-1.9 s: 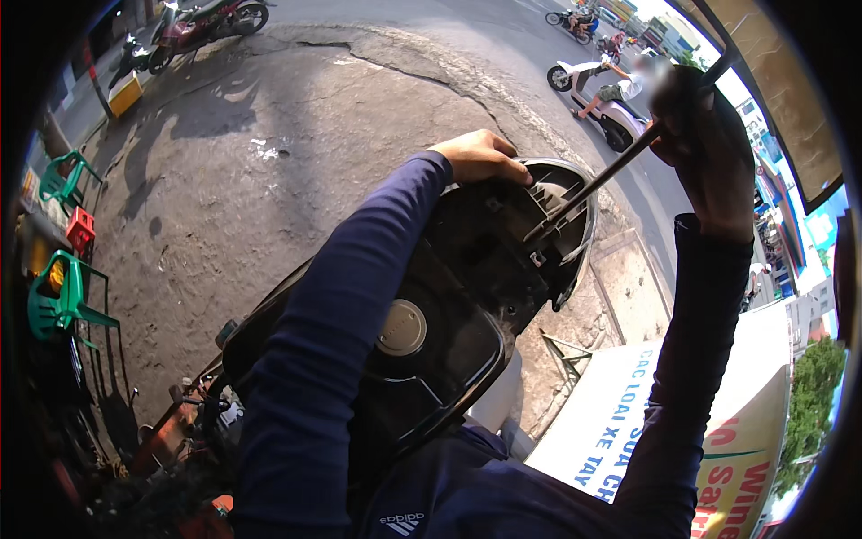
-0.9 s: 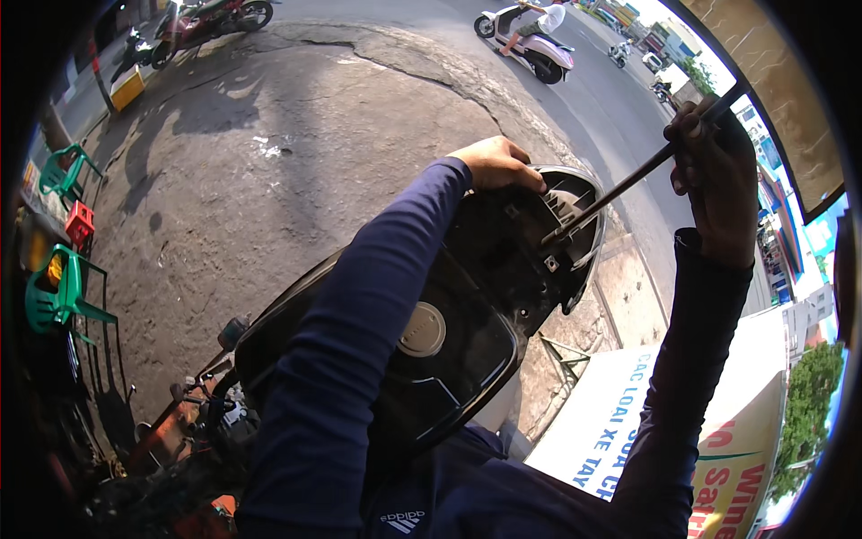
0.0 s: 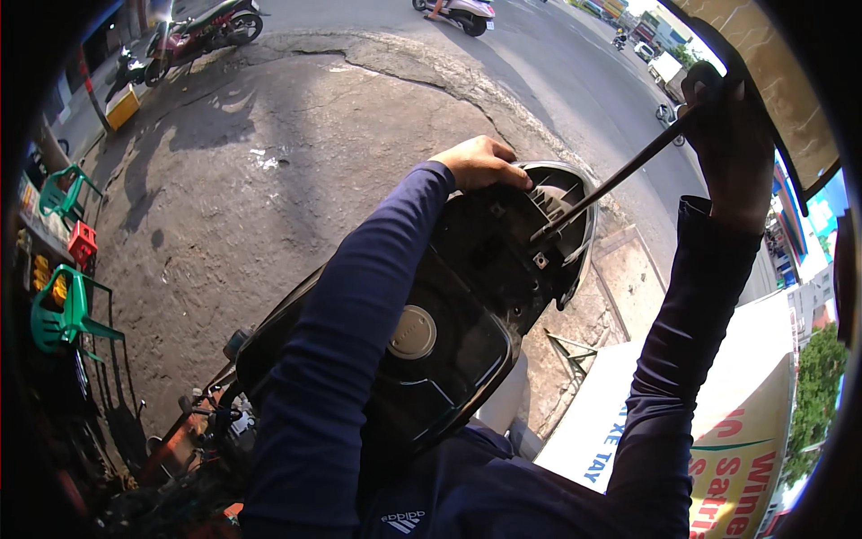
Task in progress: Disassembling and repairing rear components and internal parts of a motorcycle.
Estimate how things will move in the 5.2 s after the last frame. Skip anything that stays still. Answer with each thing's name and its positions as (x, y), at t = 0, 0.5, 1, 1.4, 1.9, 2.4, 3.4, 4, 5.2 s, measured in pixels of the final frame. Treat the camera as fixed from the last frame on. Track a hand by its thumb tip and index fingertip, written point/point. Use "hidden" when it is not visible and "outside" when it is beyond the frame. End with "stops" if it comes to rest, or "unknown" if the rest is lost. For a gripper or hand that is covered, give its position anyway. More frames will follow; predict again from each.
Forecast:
T-handle socket wrench: (646, 154) (639, 149) (644, 168) (650, 150) (620, 164) (648, 149) (631, 135) (647, 147) (638, 146)
left hand: (531, 185)/(515, 180) (529, 184)/(513, 179) (534, 186)/(518, 180) (529, 185)/(511, 179) (529, 183)/(512, 179) (513, 178)/(500, 170) (528, 185)/(508, 177) (516, 182)/(504, 172) (515, 174)/(497, 163)
right hand: (730, 88)/(702, 63) (696, 82)/(694, 60) (745, 76)/(672, 26) (698, 38)/(686, 10) (746, 92)/(708, 143) (726, 34)/(704, 10) (688, 24)/(656, 6) (707, 69)/(710, 67) (703, 18)/(698, 31)

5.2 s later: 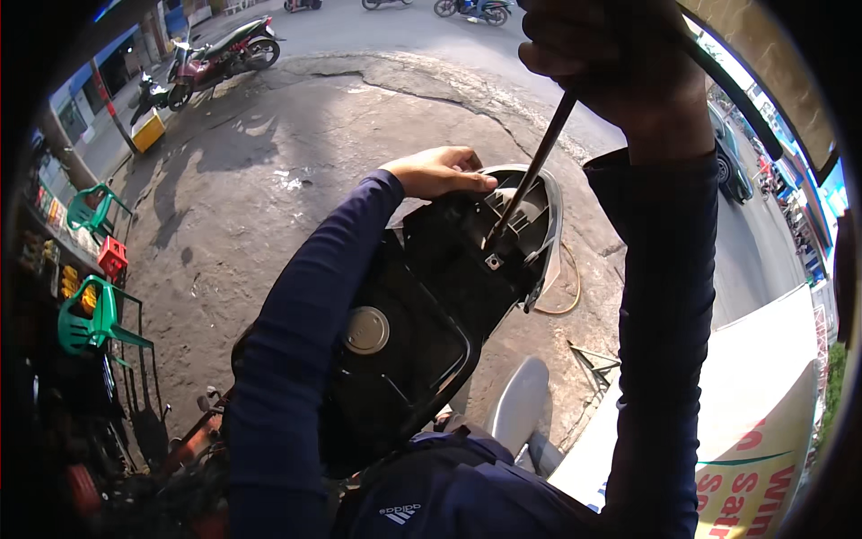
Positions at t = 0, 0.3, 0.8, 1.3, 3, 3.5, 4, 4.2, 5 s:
T-handle socket wrench: (555, 128) (550, 115) (528, 116) (503, 101) (535, 73) (532, 31) (545, 14) (592, 77) (568, 110)
left hand: (489, 181)/(478, 172) (498, 207)/(510, 190) (484, 202)/(481, 194) (489, 183)/(498, 156) (499, 154)/(456, 89) (686, 134)/(711, 103) (733, 89)/(721, 64) (565, 146)/(546, 98) (515, 196)/(513, 187)
right hand: outside outside outside (537, 44)/(507, 52) outside outside outside outside/(676, 11) (704, 27)/(649, 45)

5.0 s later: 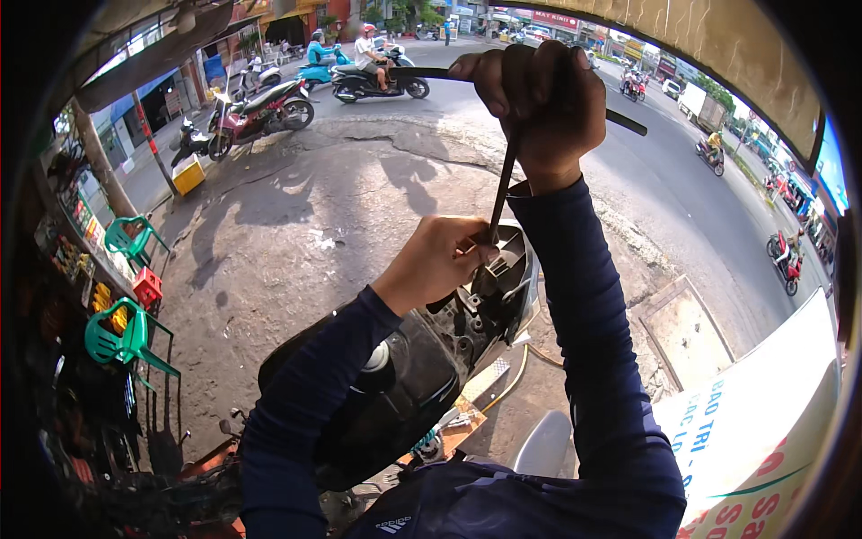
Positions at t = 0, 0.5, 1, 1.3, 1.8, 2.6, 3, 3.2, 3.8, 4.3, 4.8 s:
T-handle socket wrench: (508, 168) (541, 140) (619, 220) (646, 255) (673, 296) (558, 433) (523, 458) (501, 472) (428, 511) (393, 525) hidden
left hand: (489, 243)/(488, 237) (628, 123)/(610, 128) (586, 119)/(570, 90) (565, 107)/(554, 62) (492, 228)/(474, 229) (386, 374)/(361, 345) (424, 378)/(414, 353) (365, 461)/(355, 435) outside (372, 533)/(383, 533) (330, 517)/(332, 515)
right hand: (584, 65)/(545, 101) (552, 26)/(520, 72) (609, 31)/(570, 67) (601, 24)/(558, 58) (776, 207)/(762, 230) (497, 412)/(508, 426) (487, 447)/(501, 451) (475, 472)/(490, 477) (450, 474)/(460, 488) (397, 508)/(403, 513) outside/(378, 536)

